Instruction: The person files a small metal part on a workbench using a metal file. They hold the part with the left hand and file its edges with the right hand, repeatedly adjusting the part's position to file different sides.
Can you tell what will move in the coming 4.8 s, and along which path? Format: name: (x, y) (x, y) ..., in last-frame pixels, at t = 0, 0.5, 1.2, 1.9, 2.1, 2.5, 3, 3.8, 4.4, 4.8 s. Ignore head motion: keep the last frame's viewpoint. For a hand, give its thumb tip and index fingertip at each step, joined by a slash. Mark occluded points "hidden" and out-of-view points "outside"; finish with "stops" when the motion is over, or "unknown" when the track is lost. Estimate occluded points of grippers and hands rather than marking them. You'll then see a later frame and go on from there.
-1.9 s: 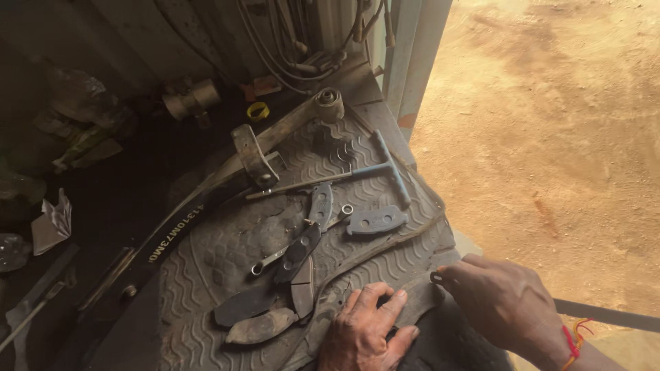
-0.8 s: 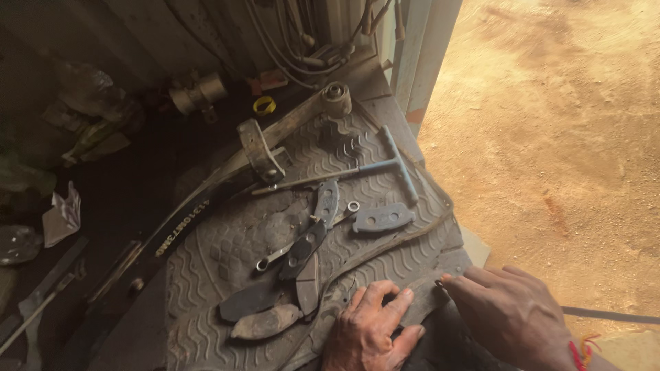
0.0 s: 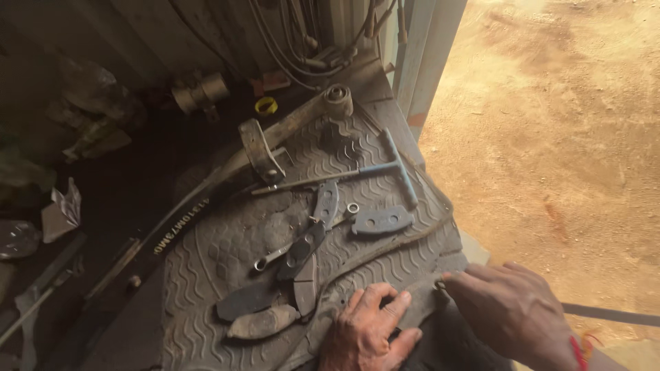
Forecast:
flat hacksaw blade: (573, 309) (571, 308) (595, 349) outside outside outside outside outside outside outside
worn grey-brown brake pad: (424, 297) (423, 294) (424, 294) (408, 296) (406, 295) (404, 289) stops
left hand: (414, 336)/(407, 294) (414, 334)/(407, 292) (414, 335)/(403, 292) (401, 333)/(399, 291) (397, 333)/(395, 292) (395, 327)/(392, 288) stops
right hand: (455, 298)/(439, 273) (453, 294)/(439, 274) (467, 302)/(462, 270) (444, 304)/(435, 289) (444, 299)/(431, 289) (431, 294)/(423, 284) (433, 294)/(428, 284) (437, 295)/(433, 287) (439, 294)/(437, 288) (437, 293)/(437, 290)

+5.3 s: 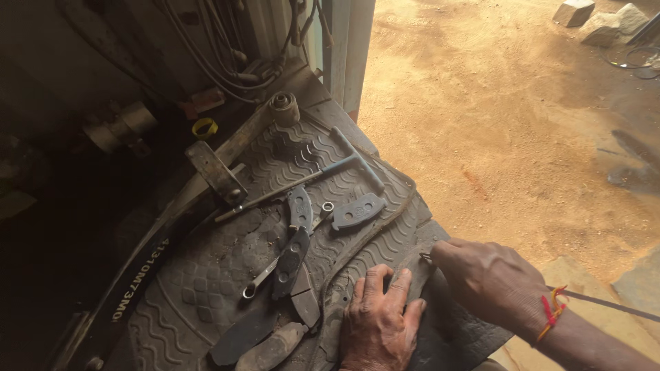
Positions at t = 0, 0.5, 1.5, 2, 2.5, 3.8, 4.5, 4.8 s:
flat hacksaw blade: (575, 295) (576, 291) (606, 351) (490, 268) (521, 268) (620, 311) (598, 329) (591, 331)
worn grey-brown brake pad: (417, 269) (418, 269) (418, 276) (438, 269) (431, 298) (434, 289) (428, 294) (427, 290)
left hand: (419, 311)/(403, 276) (420, 309)/(404, 273) (421, 305)/(386, 255) (440, 288)/(424, 295) (423, 298)/(403, 289) (456, 324)/(403, 277) (450, 328)/(406, 277) (447, 327)/(406, 275)
right hand: (447, 262)/(444, 263) (446, 260)/(441, 258) (464, 288)/(463, 268) (482, 278)/(478, 261) (512, 274)/(503, 257) (465, 288)/(444, 267) (450, 287)/(443, 272) (450, 283)/(440, 266)

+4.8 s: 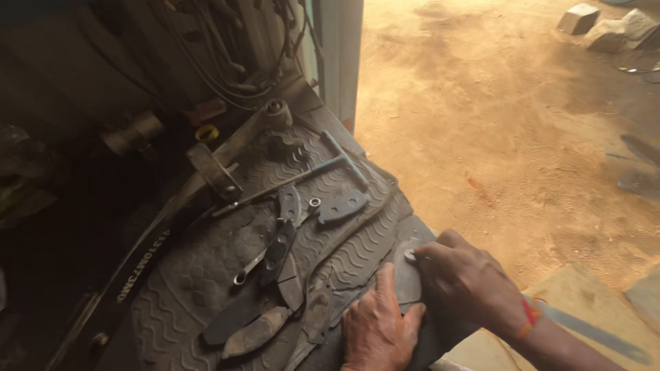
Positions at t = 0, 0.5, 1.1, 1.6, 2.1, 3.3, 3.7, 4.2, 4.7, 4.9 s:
flat hacksaw blade: (553, 314) (572, 331) (542, 286) (542, 286) (546, 296) (548, 302) (550, 315) (550, 302) (566, 315) (474, 262)
right hand: (426, 272)/(418, 258) (454, 273)/(458, 259) (430, 260)/(427, 250) (427, 260)/(432, 254) (432, 267)/(430, 256) (436, 266)/(434, 257) (434, 265)/(435, 255) (439, 265)/(437, 255) (447, 272)/(444, 256) (464, 271)/(470, 256)

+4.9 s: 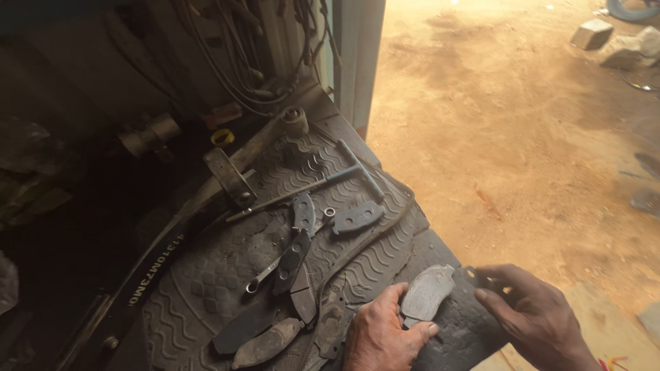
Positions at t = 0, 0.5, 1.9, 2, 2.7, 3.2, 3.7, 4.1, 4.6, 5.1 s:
flat hacksaw blade: (487, 281) (526, 267) (447, 315) (598, 356) outside outside outside outside (440, 295) (430, 280)
worn grey-brown brake pad: (427, 295) (447, 266) (428, 301) (423, 304) (418, 305) (418, 308) (418, 303) (417, 292) (423, 288) (423, 288)
dark grey brake pad: (292, 262) (292, 262) (292, 262) (292, 262) (292, 262) (292, 262) (292, 262) (292, 262) (292, 262) (299, 250)
left hand: (432, 326)/(401, 286) (443, 305)/(431, 285) outside/(445, 335) outside/(442, 338) (438, 365)/(441, 347) (436, 363)/(441, 345) (433, 362)/(438, 339) (437, 357)/(439, 332) (386, 331)/(384, 312) (307, 266)/(282, 250)
right hand: (477, 290)/(483, 275) (510, 275)/(509, 262) (476, 329)/(450, 310) (466, 318)/(443, 299) (444, 325)/(424, 308) (446, 325)/(420, 295) (436, 322)/(419, 285) (453, 327)/(426, 295) (441, 323)/(443, 286) (421, 315)/(440, 273)

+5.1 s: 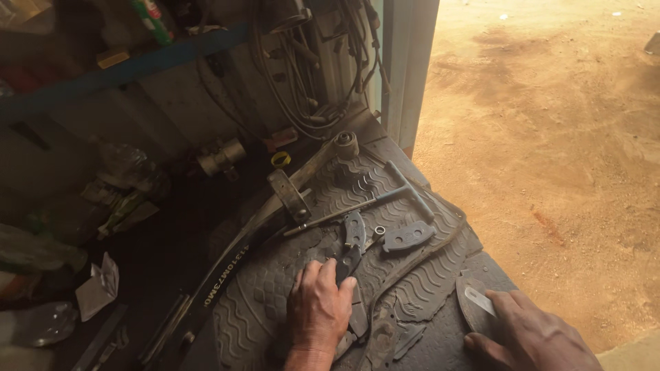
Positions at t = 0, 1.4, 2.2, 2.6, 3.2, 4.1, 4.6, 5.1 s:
flat hacksaw blade: (481, 301) (490, 303) (457, 278) (452, 281) (472, 288) (518, 337) (540, 351) (499, 342)
worn grey-brown brake pad: (473, 309) (467, 308) (438, 291) (434, 292) (384, 252) stops
dusty grooved brake pad: hidden (332, 348) (329, 337) (318, 343) (352, 332) (471, 324) (482, 316) (477, 321)
dark grey brake pad: (348, 264) (359, 242) stops
left hand: (356, 279)/(332, 263) (323, 346)/(311, 328) (318, 351)/(315, 346) (305, 334)/(315, 341) (342, 324)/(345, 329) (475, 369)/(456, 351) (498, 364)/(449, 281) outside/(460, 279)
right hand: (471, 336)/(491, 294) (468, 339)/(485, 307) (460, 297)/(457, 301) (450, 298)/(443, 295) (447, 291)/(450, 272) (533, 344)/(526, 311) (533, 360)/(515, 327) (526, 370)/(504, 340)

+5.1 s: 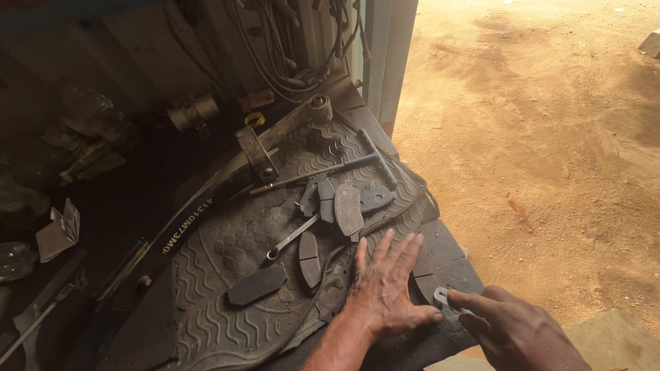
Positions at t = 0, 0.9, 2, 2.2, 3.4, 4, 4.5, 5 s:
flat hacksaw blade: (445, 298) (431, 272) (568, 346) (573, 354) outside (556, 342) (569, 357) (571, 339)
dusty grooved brake pad: (425, 274) (425, 276) (421, 268) (419, 270) (412, 277) (411, 273) (417, 270) (417, 270)
left hand: (440, 325)/(417, 237) (443, 315)/(410, 232) (443, 315)/(406, 229) (449, 313)/(406, 225) (444, 308)/(397, 224) (445, 312)/(398, 224) stops
right hand: (466, 322)/(451, 297) (437, 290)/(434, 273) (428, 276)/(424, 255) (436, 284)/(429, 264) (425, 291)/(416, 268) (432, 280)/(426, 259) (431, 279)/(427, 264) (435, 281)/(425, 257)

